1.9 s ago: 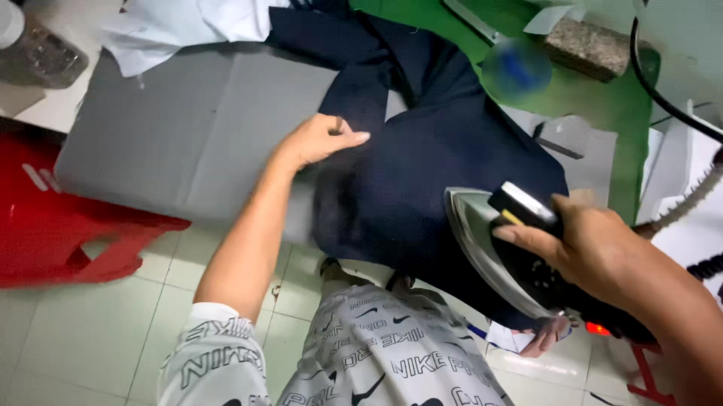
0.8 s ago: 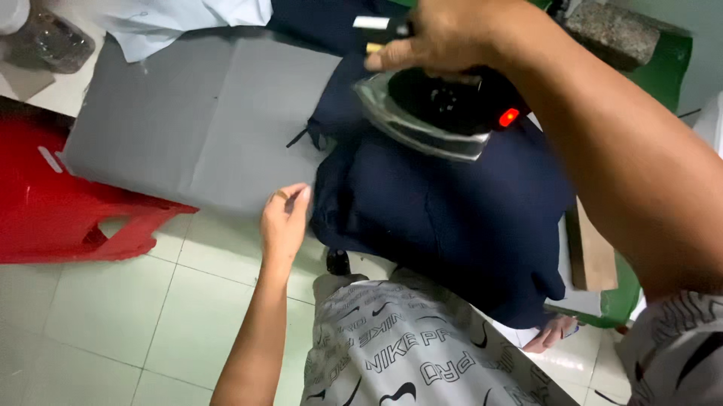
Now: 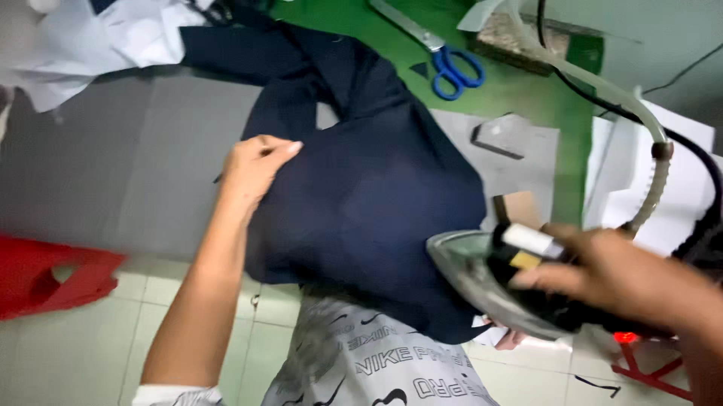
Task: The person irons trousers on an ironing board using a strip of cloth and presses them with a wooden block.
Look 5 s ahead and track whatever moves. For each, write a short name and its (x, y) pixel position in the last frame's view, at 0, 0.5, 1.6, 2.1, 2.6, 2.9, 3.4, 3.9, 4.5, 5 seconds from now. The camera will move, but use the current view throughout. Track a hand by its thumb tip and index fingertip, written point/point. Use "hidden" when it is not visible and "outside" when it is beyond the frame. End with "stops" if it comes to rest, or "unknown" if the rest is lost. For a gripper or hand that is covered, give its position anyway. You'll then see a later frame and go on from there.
steam iron: (525, 282) (542, 94) (530, 93) stops
navy trousers: (378, 169) (378, 169) (378, 169) (378, 169) (378, 169) (378, 169) (391, 196) (379, 171) (393, 144) (358, 121)
navy cloth strip: (339, 186) (63, 106) (202, 131) stops
wooden block: (517, 210) (517, 210) (523, 198) (346, 133) (340, 196) (451, 221) (521, 233) (517, 238) (508, 249) (508, 249)
left hand: (296, 146)/(295, 146) (39, 109)/(33, 102) (293, 186)/(307, 154) (313, 188)/(295, 147) (227, 172)/(269, 139) (274, 205)/(271, 190) (292, 161)/(282, 155) (417, 302)/(403, 251) (351, 197)/(365, 172) (267, 145)/(291, 110)
right hand: (520, 282)/(539, 235) (565, 24)/(563, 52) (520, 215)/(552, 182) (346, 158)/(337, 123) (336, 224)/(318, 194) (445, 259)/(454, 229) (506, 244)/(499, 256) (549, 164)/(536, 176) (462, 238)/(470, 212) (468, 99)/(475, 83)

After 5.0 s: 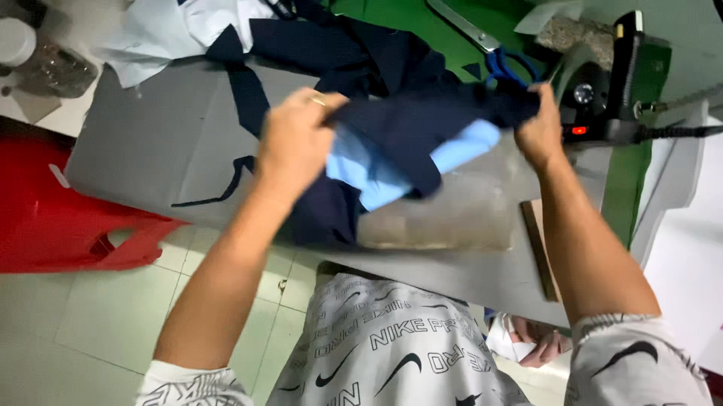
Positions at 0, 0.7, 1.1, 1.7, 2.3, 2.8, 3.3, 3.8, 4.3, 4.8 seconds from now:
navy trousers: (401, 118) (374, 141) (374, 148) (413, 119) (406, 163) (410, 111) (281, 65) (340, 131) (386, 181) (403, 113)
grey-brown pressing cushion: (446, 209) (446, 209) (446, 209) (446, 209) (446, 209) (446, 209) (446, 209) (440, 239) (472, 285) (472, 285)
left hand: (317, 133)/(342, 102) (294, 251)/(311, 239) (358, 249)/(380, 241) (393, 197)/(398, 185) (289, 239)/(314, 211) (371, 184)/(361, 167) (206, 212)/(170, 223) (381, 218)/(378, 185) (432, 319)/(430, 278) (340, 216)/(341, 250)
right hand: (514, 105)/(523, 89) (520, 172)/(496, 139) (516, 124)/(484, 61) (661, 137)/(645, 121) (501, 289)/(474, 255) (597, 144)/(638, 107) (430, 34)/(409, 1) (519, 209)/(509, 177) (508, 220)/(513, 182) (613, 112)/(629, 62)

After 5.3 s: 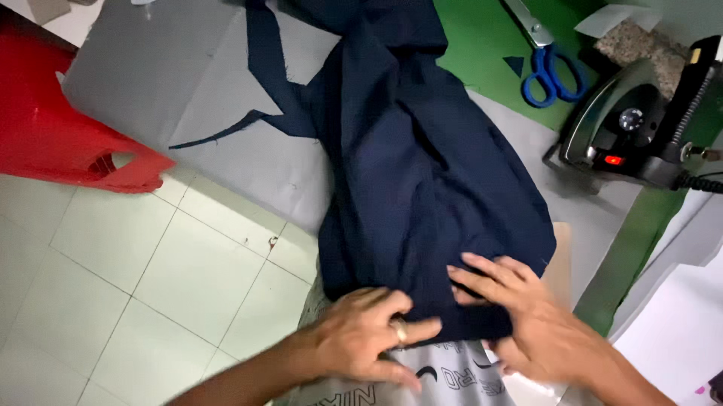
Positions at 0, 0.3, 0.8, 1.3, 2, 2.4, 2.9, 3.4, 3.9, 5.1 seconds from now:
navy trousers: (424, 192) (426, 199) (429, 183) (417, 173) (415, 211) (416, 215) (416, 212) (422, 196) (435, 191) (426, 192)
left hand: (416, 388)/(437, 326) (438, 135)/(442, 103) (410, 64)/(388, 70) (415, 294)/(418, 251) (407, 146)/(426, 126) (416, 151)/(429, 132) (433, 175)/(432, 132) (427, 162)/(437, 125) (327, 158)/(327, 159) (380, 103)/(374, 151)
right hand: (493, 341)/(454, 296) (436, 228)/(430, 187) (442, 281)/(421, 227) (513, 247)/(499, 228) (420, 167)/(421, 151) (423, 177)/(430, 171) (431, 256)/(441, 266) (392, 269)/(428, 220) (472, 297)/(495, 245) (548, 194)/(587, 184)

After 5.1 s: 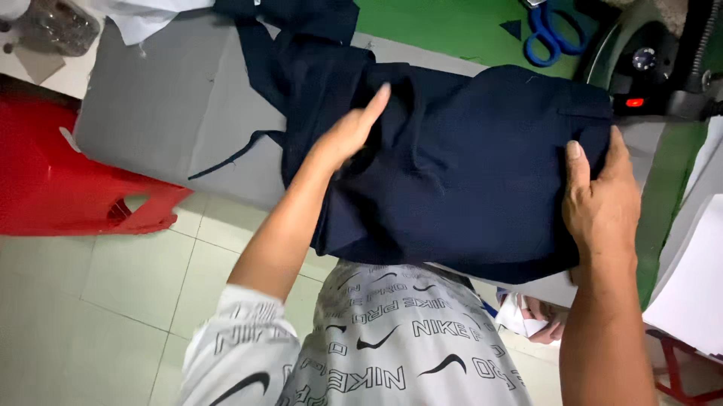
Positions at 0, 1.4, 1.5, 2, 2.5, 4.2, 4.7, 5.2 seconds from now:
steam iron: (650, 62) (650, 62) (650, 62) (650, 62) (650, 62) hidden (542, 198) (488, 182)
navy trousers: (452, 169) (447, 163) (445, 165) (457, 137) stops
navy cloth strip: (262, 77) (262, 77) (262, 77) (274, 77) (378, 268) (442, 194) (442, 194) (380, 188)
left hand: (389, 90)/(388, 140) (373, 135)/(360, 159) (367, 139)/(359, 159) (268, 157)/(268, 153) (206, 350)/(177, 348) (526, 291)/(540, 254) (429, 235)/(410, 187) (327, 174)/(330, 166)
right hand: (578, 146)/(614, 129) (535, 152)/(602, 110) (515, 160)/(578, 112) (476, 174)/(526, 126) (409, 387)/(376, 348) unknown

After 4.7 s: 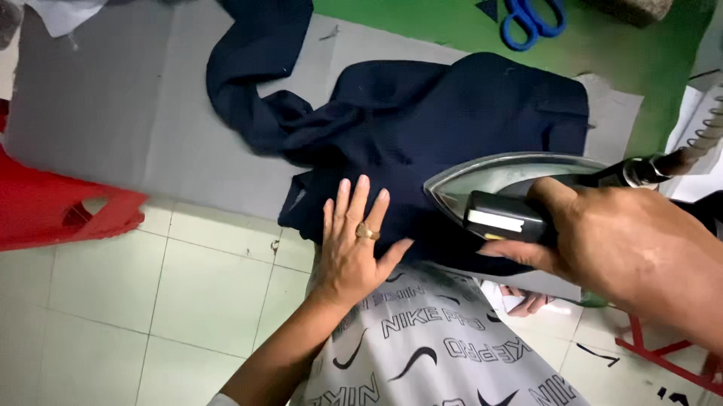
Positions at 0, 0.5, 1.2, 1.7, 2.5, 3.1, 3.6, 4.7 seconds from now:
steam iron: (525, 203) (473, 190) (470, 190) (554, 210) (454, 190) (524, 197) (565, 199) (605, 195)
navy cloth strip: (401, 203) (357, 192) (347, 184) (402, 191) (345, 191) (385, 189) (436, 109) (435, 196)
left hand: (410, 241)/(387, 193) (297, 180)/(300, 170) (290, 163)/(299, 162) (347, 175)/(344, 166) (317, 164)/(306, 176) (343, 161)/(326, 157) (405, 102)/(402, 73) (408, 260)/(382, 236)
right hand: (495, 261)/(557, 211) (451, 242)/(494, 200) (462, 230)/(476, 210) (547, 280)/(579, 220) (429, 245)/(471, 208) (536, 231)/(545, 210) (570, 213)/(579, 187) (613, 184)/(627, 162)

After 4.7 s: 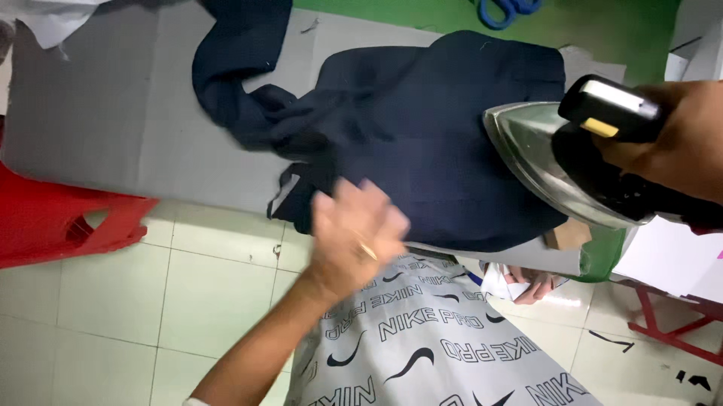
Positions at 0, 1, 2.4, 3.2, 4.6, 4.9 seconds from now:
steam iron: (587, 152) (504, 215) (461, 168) (541, 178) (443, 177) (353, 169)
navy cloth strip: (424, 175) (424, 175) (424, 175) (383, 168) (336, 168) (534, 166)
left hand: (398, 237)/(368, 212) (329, 175)/(322, 157) unknown
right hand: (594, 139)/(607, 117) (479, 268)/(532, 234) (428, 189)/(493, 166) (520, 189)/(569, 161) (377, 235)/(447, 196) (285, 236)/(338, 185)

